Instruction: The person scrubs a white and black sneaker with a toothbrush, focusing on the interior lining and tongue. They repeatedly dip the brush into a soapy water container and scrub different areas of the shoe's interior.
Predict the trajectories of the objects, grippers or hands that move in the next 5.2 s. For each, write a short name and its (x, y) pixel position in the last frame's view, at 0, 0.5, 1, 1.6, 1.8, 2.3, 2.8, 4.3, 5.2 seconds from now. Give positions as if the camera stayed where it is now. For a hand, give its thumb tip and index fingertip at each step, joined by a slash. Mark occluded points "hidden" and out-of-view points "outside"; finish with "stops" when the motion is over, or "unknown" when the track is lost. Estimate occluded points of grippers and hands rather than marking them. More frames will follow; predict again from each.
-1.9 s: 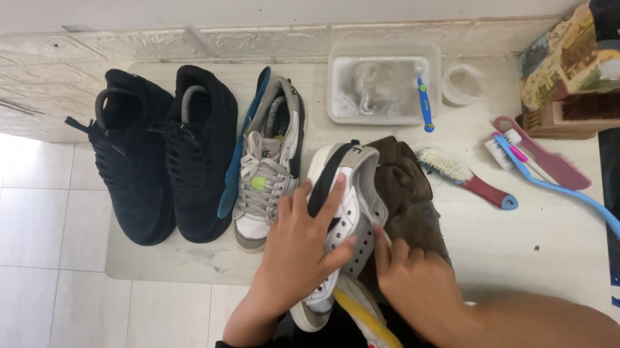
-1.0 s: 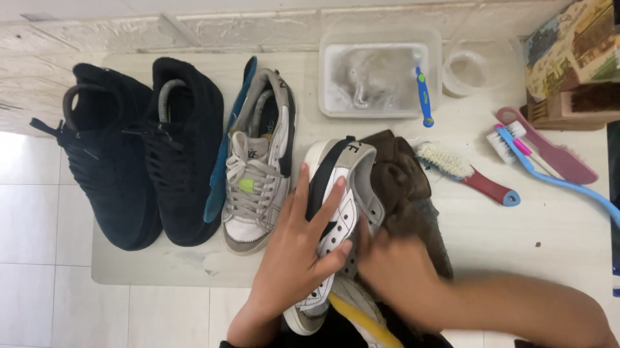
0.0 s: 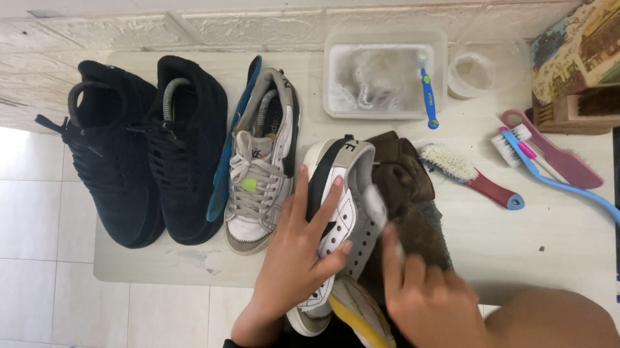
unlaced white and black sneaker: (339, 227) (341, 230) (349, 228) (353, 224) (353, 222) (352, 223) (349, 231) (345, 230) (353, 237)
white toothbrush: (386, 224) (379, 239) hidden hidden hidden (420, 172) hidden hidden hidden
left hand: (350, 240)/(339, 181) (354, 242)/(344, 183) (357, 237)/(353, 186) (359, 233)/(357, 182) (359, 234)/(357, 183) (360, 234)/(356, 183) (353, 235)/(352, 186) (357, 238)/(351, 187) (361, 242)/(356, 190)
right hand: (409, 266)/(387, 232) (395, 260)/(375, 232) (392, 249)/(373, 218) (365, 260)/(359, 229) (370, 259)/(361, 228) (376, 259)/(366, 246) (498, 161)/(480, 170) (378, 276)/(366, 248) (383, 277)/(375, 259)

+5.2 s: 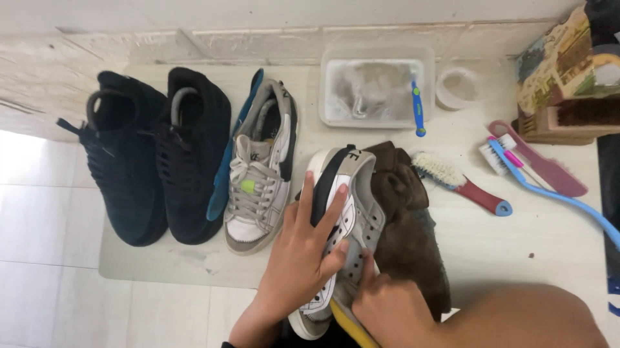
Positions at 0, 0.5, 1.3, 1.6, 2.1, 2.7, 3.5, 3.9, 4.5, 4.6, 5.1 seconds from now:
left hand: (349, 239)/(345, 190) (350, 238)/(348, 189) (345, 235)/(342, 187) (344, 235)/(340, 187) (336, 231)/(336, 185) (341, 249)/(332, 186) (329, 228)/(332, 186) (329, 231)/(332, 186) (334, 233)/(337, 186) stops
right hand: (376, 279)/(368, 261) (372, 290)/(363, 258) (409, 162)/(390, 178) (353, 192)/(373, 188) (352, 204)/(366, 205) (452, 88)/(435, 89) (344, 202)/(358, 201) (361, 206)/(363, 217) (370, 217)/(368, 223) (366, 219)/(368, 227) (361, 230)/(361, 235)

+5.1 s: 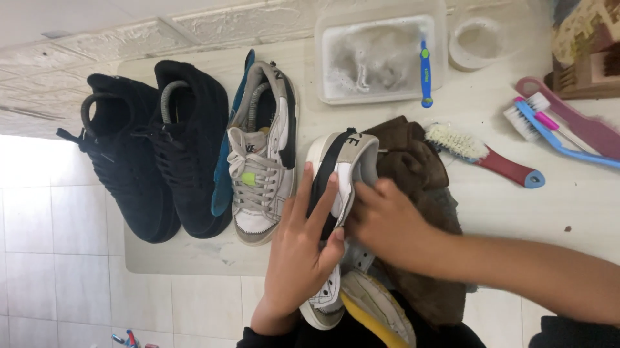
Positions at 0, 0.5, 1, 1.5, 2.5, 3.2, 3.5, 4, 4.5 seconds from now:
unlaced white and black sneaker: (341, 222) (337, 241) (316, 255) (311, 250) (329, 238) stops
white toothbrush: hidden (515, 176) (499, 194) stops
brown cloth: (415, 208) (415, 208) (408, 221) (377, 207) (395, 185) (396, 176) (395, 178) (395, 184) (374, 203)
left hand: (339, 226)/(335, 177) (326, 238)/(321, 189) (326, 260)/(304, 203) (324, 249)/(303, 194) (354, 240)/(325, 190) (335, 242)/(321, 190) (342, 240)/(325, 188) (346, 240)/(326, 189) (341, 242)/(317, 191)
right hand: (370, 217)/(371, 223) (565, 197)/(533, 186) (413, 313)/(454, 298) (368, 241)/(375, 238) (344, 230)/(342, 227) (343, 239)/(343, 237) (353, 248)/(362, 256) (359, 269)/(367, 273) (363, 294)/(356, 284)

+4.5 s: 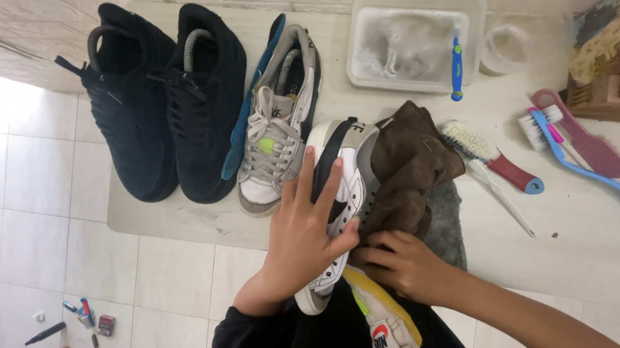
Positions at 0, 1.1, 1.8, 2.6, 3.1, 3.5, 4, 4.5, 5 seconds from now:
unlaced white and black sneaker: (339, 213) (308, 245) (344, 244) (371, 247) (357, 238) (344, 233) (342, 258) (337, 259) (324, 191)
white toothbrush: (501, 196) (501, 196) (501, 196) (501, 196) (491, 203) (517, 193) (514, 118) (405, 165) (423, 205)
brown cloth: (407, 179) (416, 191) (404, 209) stops
left hand: (354, 218)/(340, 163) (268, 295)/(278, 203) (286, 290)/(296, 193) (395, 327)/(351, 203) (365, 302)/(316, 178) (319, 248)/(316, 170) (315, 261)/(343, 189) (253, 204)/(327, 171) (271, 239)/(198, 161)
right hand: (363, 273)/(356, 264) (444, 227)/(443, 208) (379, 266)/(391, 220) (452, 222)/(442, 208) (506, 218)/(507, 211) (544, 205)/(540, 201) (522, 140)/(513, 122) (424, 192)/(432, 193) (421, 229)/(451, 243)

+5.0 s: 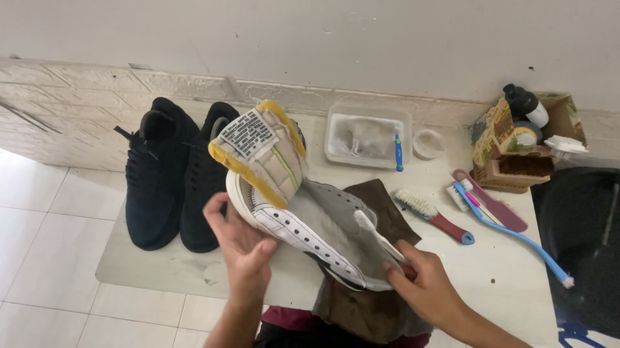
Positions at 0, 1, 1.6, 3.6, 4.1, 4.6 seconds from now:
unlaced white and black sneaker: (310, 222) (303, 170) (298, 167) (306, 149) stops
white toothbrush: (386, 246) (405, 134) (450, 121) hidden (454, 150) (445, 152)
left hand: (276, 240)/(225, 192) (296, 150)/(302, 119) (289, 153)/(299, 133) (289, 128)/(298, 120) (294, 135)/(304, 125) (293, 133)/(301, 126)
right hand: (386, 264)/(409, 273) (413, 128)/(420, 128) (472, 120)/(466, 117) (372, 209)/(375, 215) (464, 135)/(480, 149) (447, 142)/(475, 133)

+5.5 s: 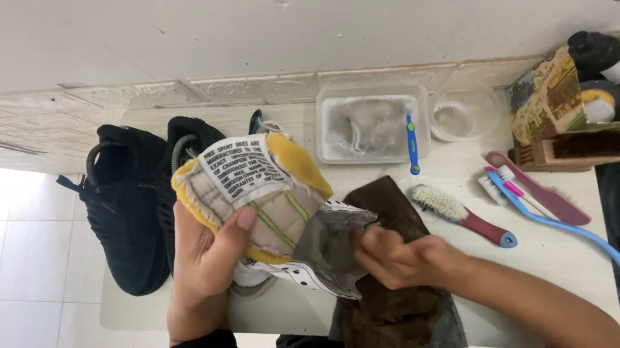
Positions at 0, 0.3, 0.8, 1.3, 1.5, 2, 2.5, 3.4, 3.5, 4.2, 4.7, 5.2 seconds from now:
unlaced white and black sneaker: (276, 220) (282, 224) (282, 231) (282, 204) (279, 202) (281, 204) (277, 190) (278, 200) (278, 202) (276, 198) (277, 204) (274, 199)
white toothbrush: hidden hidden hidden (435, 133) (408, 119) (461, 107) hidden hidden hidden hidden hidden hidden
left hand: (253, 211)/(266, 177) (258, 217)/(265, 182) (262, 228)/(265, 204) (252, 184)/(268, 163) (250, 188)/(263, 158) (252, 189)/(265, 158) (237, 161)/(244, 135) (244, 180)/(244, 161) (245, 182)/(243, 152) (245, 180)/(249, 157) (247, 185)/(252, 163) (250, 184)/(258, 158)
right hand: (376, 244)/(378, 237) (369, 241)/(382, 245) (374, 250)/(378, 245) (432, 116)/(469, 159) (411, 106)/(432, 113) (490, 101)/(483, 100) (381, 225)/(375, 232) (348, 225)/(349, 241) (358, 220)/(358, 237) (375, 218)/(369, 231) (379, 221)/(378, 233) (378, 221)/(369, 233)

